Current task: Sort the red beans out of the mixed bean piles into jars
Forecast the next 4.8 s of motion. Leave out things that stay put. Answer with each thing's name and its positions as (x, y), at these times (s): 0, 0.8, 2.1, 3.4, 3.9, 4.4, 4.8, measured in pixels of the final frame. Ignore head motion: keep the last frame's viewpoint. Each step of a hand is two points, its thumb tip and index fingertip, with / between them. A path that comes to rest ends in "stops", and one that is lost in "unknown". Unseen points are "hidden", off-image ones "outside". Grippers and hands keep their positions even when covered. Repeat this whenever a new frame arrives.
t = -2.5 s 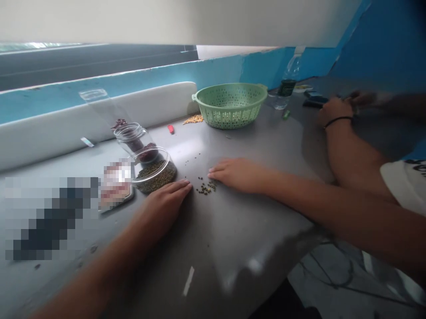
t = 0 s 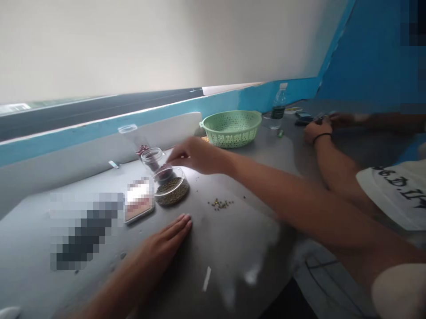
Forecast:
left hand: (175, 240)/(198, 226) (202, 213)/(207, 214) (191, 215)/(209, 204) (221, 213)/(219, 213) (164, 181)/(158, 179) (207, 211)/(220, 205) (208, 210)/(223, 202)

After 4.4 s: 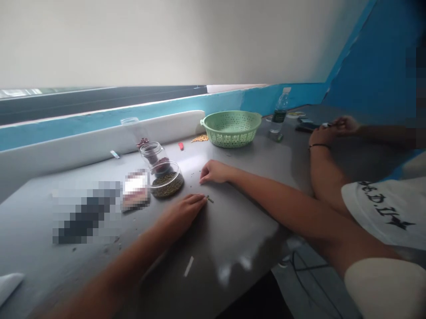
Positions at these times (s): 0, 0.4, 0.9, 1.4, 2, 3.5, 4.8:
right hand: (200, 184)/(201, 182) (202, 171)/(202, 170) (206, 185)/(207, 184) (210, 204)/(210, 203) (211, 205)/(212, 206) (218, 186)/(219, 186) (168, 171)/(163, 172)

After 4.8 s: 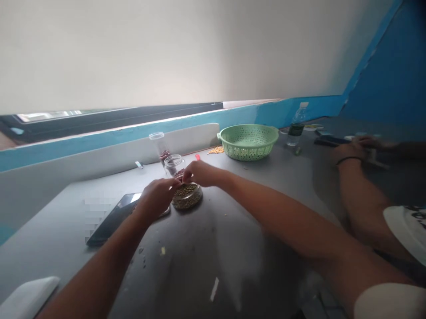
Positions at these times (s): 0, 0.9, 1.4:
round clear tub of green beans: (187, 195) (208, 163) (225, 156)
left hand: (178, 185)/(175, 184) (209, 173)/(197, 170) (224, 168)/(217, 156)
right hand: (189, 182)/(184, 183) (225, 169)/(225, 169) unknown

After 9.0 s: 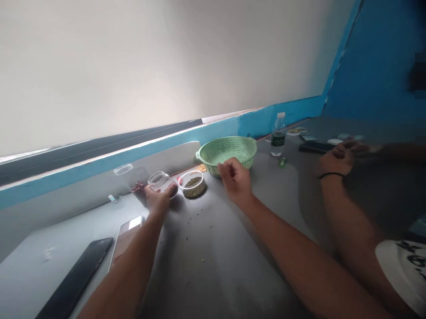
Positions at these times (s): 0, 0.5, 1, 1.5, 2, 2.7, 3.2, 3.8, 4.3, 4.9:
round clear tub of green beans: (192, 184) (192, 184) (193, 188) (181, 185) stops
short glass jar of red beans: (162, 185) (160, 188) (155, 190) stops
green plastic colander: (227, 154) (227, 154) (227, 154) (227, 154) (215, 161) (199, 172) (195, 157) (191, 153) (187, 152) (187, 151)
pile of mixed red and green beans: hidden hidden hidden hidden hidden (201, 197) (203, 203) (204, 206) (204, 209) (205, 212)
left hand: (166, 186)/(159, 186) (166, 188)/(158, 186) (135, 179)/(133, 177) (142, 183)/(142, 182) unknown

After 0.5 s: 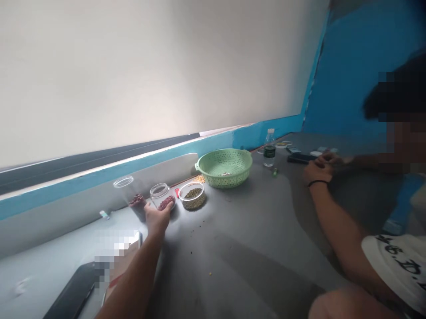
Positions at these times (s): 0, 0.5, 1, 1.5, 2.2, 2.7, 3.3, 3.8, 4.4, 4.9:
green plastic colander: (225, 167) (225, 167) (225, 167) (216, 173) (202, 181) (199, 167) (195, 162) (192, 162) stops
pile of mixed red and green beans: hidden hidden hidden hidden (207, 205) (209, 211) (211, 214) (210, 218) (211, 221) (211, 222)
left hand: (168, 198)/(159, 196) (137, 190)/(134, 188) (143, 193)/(143, 192) unknown

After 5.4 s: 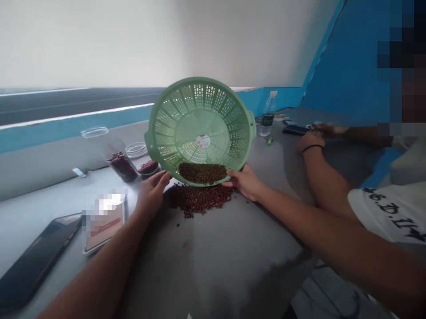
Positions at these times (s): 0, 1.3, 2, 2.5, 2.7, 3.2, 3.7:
green plastic colander: (200, 133) (230, 130) stops
pile of mixed red and green beans: (198, 198) (198, 198) (198, 198) (200, 202) (198, 208) (202, 211) (202, 211)
left hand: (171, 173)/(172, 172) (195, 176)/(194, 167) (193, 171)/(194, 172) (188, 184)/(189, 184) (183, 185)/(187, 191) (175, 183)/(179, 183) (192, 193)/(191, 182)
right hand: (225, 173)/(230, 163) (229, 146)/(228, 146) (189, 172)/(184, 167) (189, 192)/(184, 185) (178, 213)/(181, 187) (188, 163)/(188, 153) (199, 180)/(197, 178)

